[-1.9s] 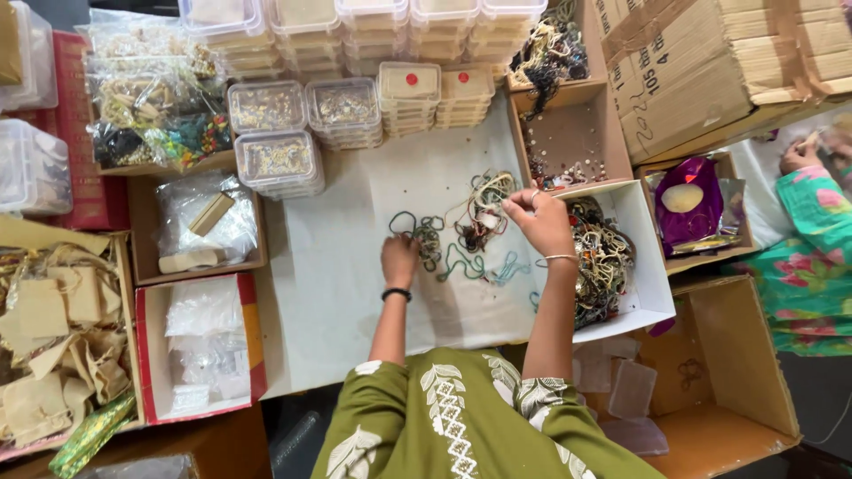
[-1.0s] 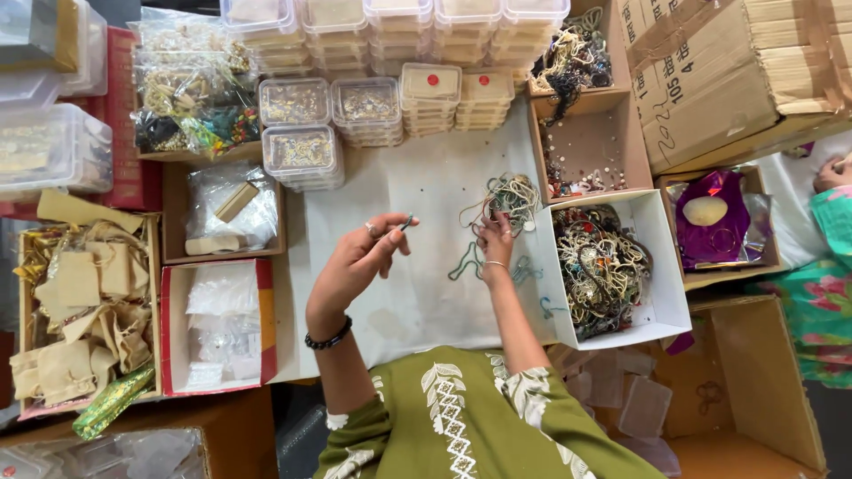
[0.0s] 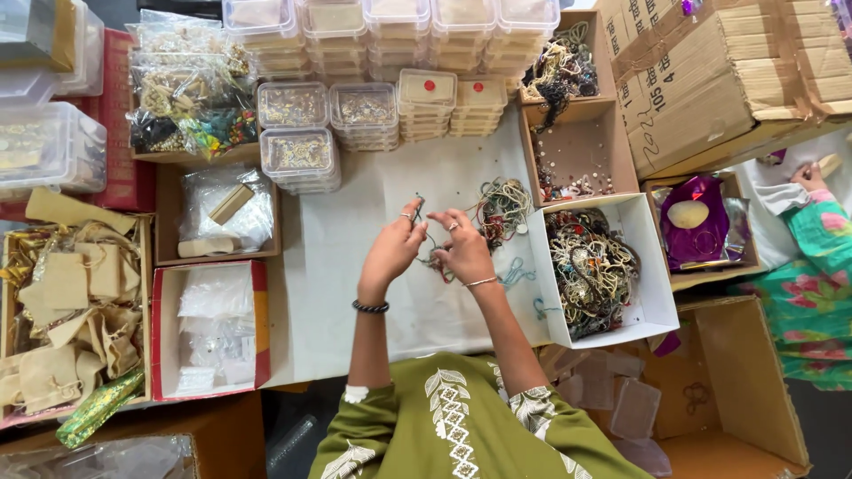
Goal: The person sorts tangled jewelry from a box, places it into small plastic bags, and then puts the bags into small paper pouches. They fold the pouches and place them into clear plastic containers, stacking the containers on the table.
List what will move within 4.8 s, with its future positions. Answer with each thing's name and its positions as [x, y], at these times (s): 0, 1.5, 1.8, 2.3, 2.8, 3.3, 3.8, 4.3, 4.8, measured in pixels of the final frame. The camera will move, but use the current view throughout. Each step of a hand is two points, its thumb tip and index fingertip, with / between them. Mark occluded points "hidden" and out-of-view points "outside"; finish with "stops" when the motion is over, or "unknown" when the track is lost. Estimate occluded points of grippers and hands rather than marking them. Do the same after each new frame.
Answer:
dark green bead necklace: [426, 239] [377, 221] [402, 232] [376, 211] [388, 278] [397, 254] [430, 229] [432, 235] [427, 250]
left hand: [422, 224]/[419, 204] [380, 231]/[379, 195] [386, 219]/[393, 199] [383, 212]/[381, 196] [397, 309]/[399, 303] [392, 236]/[398, 219] [408, 224]/[417, 208] [419, 238]/[423, 217] [413, 242]/[425, 230]
right hand: [434, 256]/[432, 215] [467, 239]/[475, 226] [478, 250]/[475, 247] [455, 252]/[453, 245] [429, 201]/[423, 200] [396, 249]/[395, 242] [437, 241]/[441, 218] [442, 249]/[449, 221] [450, 249]/[455, 213]

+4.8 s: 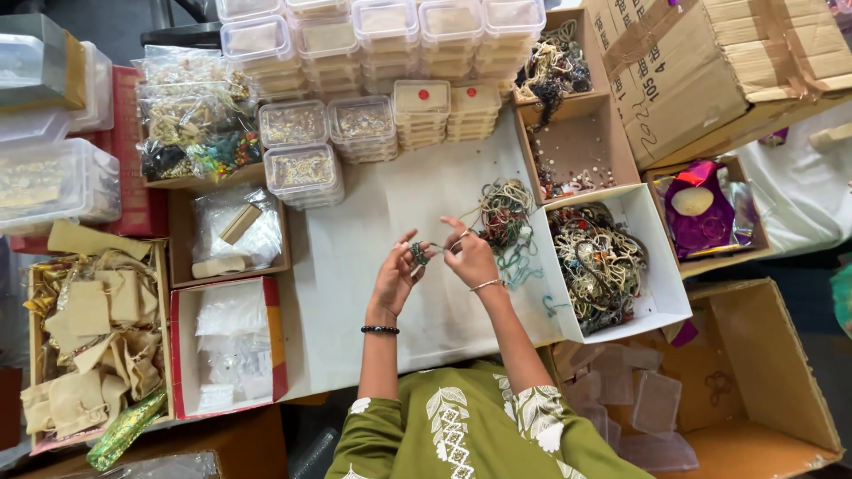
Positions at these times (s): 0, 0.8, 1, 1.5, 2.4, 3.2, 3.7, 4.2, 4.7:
dark green bead necklace: [422, 251] [422, 255] [411, 263] [396, 262] [384, 293] [385, 283] [424, 262] hidden hidden
small clear plastic bag: hidden hidden hidden hidden [257, 358] [342, 306] [409, 262] [419, 251] [430, 269]
left hand: [408, 245]/[420, 233] [408, 246]/[421, 236] [403, 251]/[399, 235] [399, 267]/[396, 249] [269, 351]/[260, 358] [346, 301]/[341, 303] [409, 269]/[402, 276] [426, 272]/[420, 273] [426, 294]/[434, 254]
right hand: [445, 249]/[445, 214] [435, 245]/[426, 225] [421, 258]/[413, 234] [406, 267]/[399, 247] [388, 283]/[379, 282] [368, 293]/[369, 288] [411, 264]/[414, 261] [428, 261]/[426, 262] [428, 274]/[431, 278]

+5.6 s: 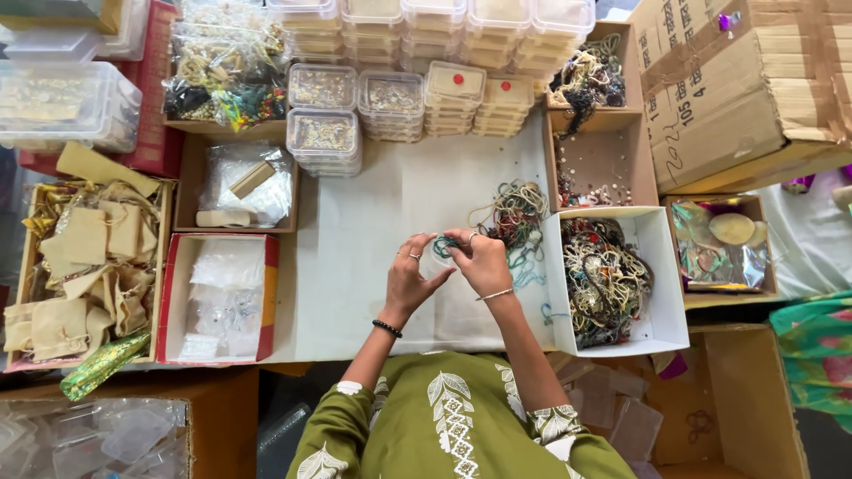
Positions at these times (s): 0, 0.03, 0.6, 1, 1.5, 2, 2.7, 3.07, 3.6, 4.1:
dark green bead necklace: [445, 246] [445, 246] [429, 247] [407, 254] [421, 244] [454, 266] [450, 261] [446, 272] [441, 274] [442, 278]
small clear plastic bag: [441, 249] [441, 248] [426, 250] [407, 255] [422, 241] [454, 266] [450, 261] [446, 272] [441, 274] [442, 278]
small beige pouch: hidden hidden hidden hidden hidden hidden [139, 225] [159, 218] [387, 257] [385, 254]
left hand: [453, 269]/[432, 235] [452, 268]/[431, 235] [434, 265]/[416, 232] [426, 263]/[405, 233] [340, 251]/[314, 232] [91, 363]/[56, 371] [173, 237]/[151, 233] [143, 230]/[144, 224] [397, 274]/[383, 259] [388, 273]/[381, 267]
right hand: [449, 248]/[447, 232] [451, 248]/[448, 231] [432, 250]/[429, 236] [426, 247]/[424, 234] [430, 241]/[431, 225] [463, 261]/[468, 257] [456, 262]/[462, 256] [447, 280]/[448, 271] [439, 282]/[451, 270] [441, 284]/[449, 278]

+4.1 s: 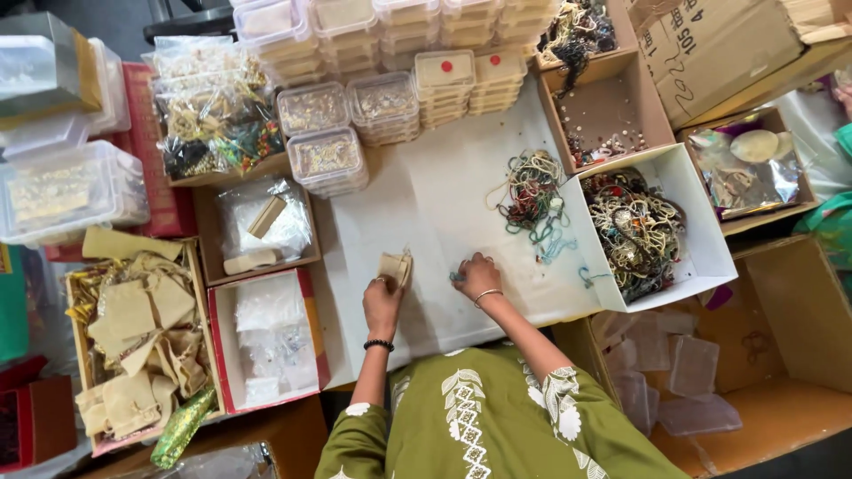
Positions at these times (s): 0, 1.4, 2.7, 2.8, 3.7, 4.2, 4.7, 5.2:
small beige pouch: [394, 269] [453, 242] [465, 259] [463, 248] [449, 257] [450, 259] [446, 262] [409, 353]
left hand: [402, 287]/[393, 283] [473, 252]/[469, 247] [427, 271]/[405, 270] [425, 271]/[408, 271] [439, 287]/[440, 283] [441, 276]/[428, 267] [437, 284]/[428, 284] [407, 368]/[394, 368]
right hand: [456, 283]/[464, 275] [467, 247]/[468, 243] [475, 261]/[471, 264] [472, 254]/[468, 258] [470, 274]/[469, 271] [462, 274]/[471, 259] [457, 267]/[462, 254] [406, 339]/[396, 326]

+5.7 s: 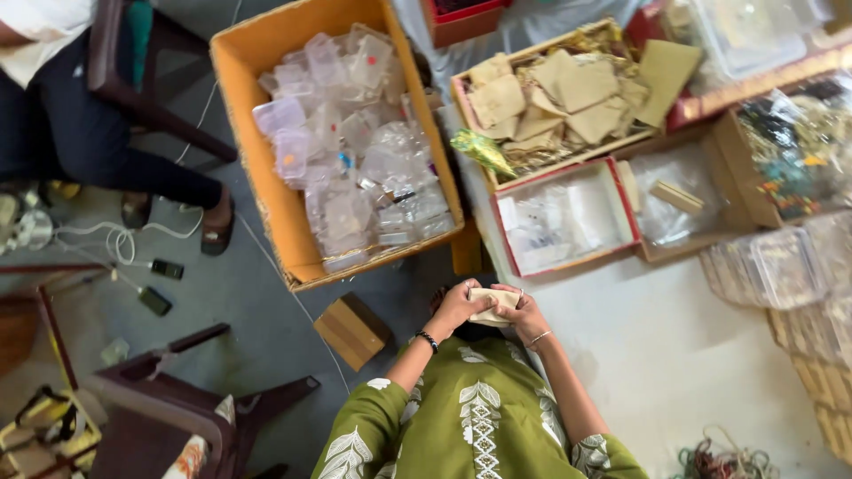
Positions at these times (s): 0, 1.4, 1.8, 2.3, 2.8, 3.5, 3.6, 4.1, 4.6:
small beige pouch: [491, 305] [587, 309] [592, 329] [721, 416] [736, 429] [722, 377] [702, 365] [682, 361] [691, 392]
clear plastic container with red dot: hidden [299, 123] [441, 132] [708, 340] [707, 379] [729, 396] [706, 382] [686, 370] [691, 394]
left hand: [493, 301]/[482, 298] [307, 136]/[290, 127] [424, 148]/[445, 127] [657, 316]/[649, 282] [647, 349]/[653, 318] [650, 335]/[661, 338] [635, 324]/[643, 333] [623, 309]/[627, 310] [647, 332]/[653, 336]
right hand: [495, 308]/[493, 288] [615, 342]/[612, 341] [600, 367]/[600, 348] [665, 390]/[655, 356] [669, 394]/[671, 383] [638, 371]/[651, 346] [625, 365]/[640, 338] [611, 371]/[623, 347] [604, 360]/[635, 359]

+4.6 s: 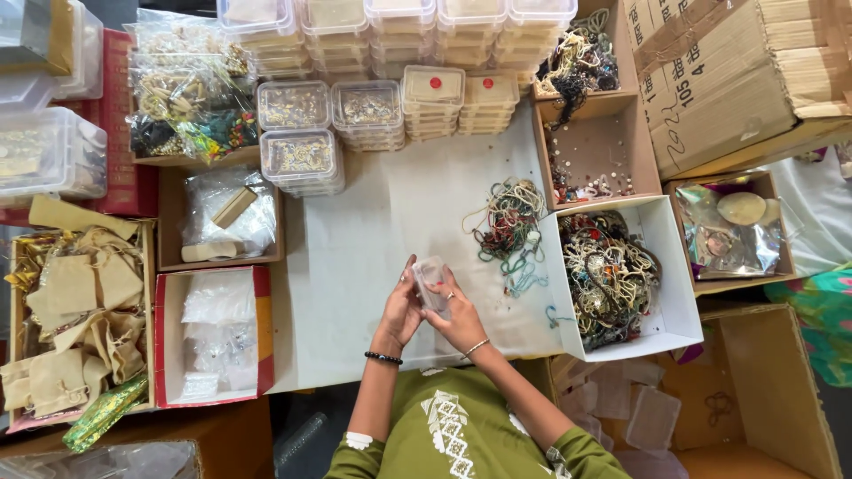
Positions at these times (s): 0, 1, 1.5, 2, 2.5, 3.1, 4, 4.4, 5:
small beige pouch: [430, 285] [497, 71] [497, 81] stops
clear plastic container with red dot: [431, 285] [497, 71] [497, 81] stops
cream bead necklace with pendant: [516, 202] [516, 202] [530, 199] [563, 227] [548, 258] [447, 255] [395, 233] [412, 254] [395, 237]
right hand: [426, 313]/[429, 286] [517, 92]/[490, 74] [536, 189]/[534, 185] [556, 218]/[554, 214] [547, 234]/[544, 227] [495, 242]/[492, 236] [419, 241]/[418, 238] [424, 237]/[423, 230] [406, 236]/[406, 221]

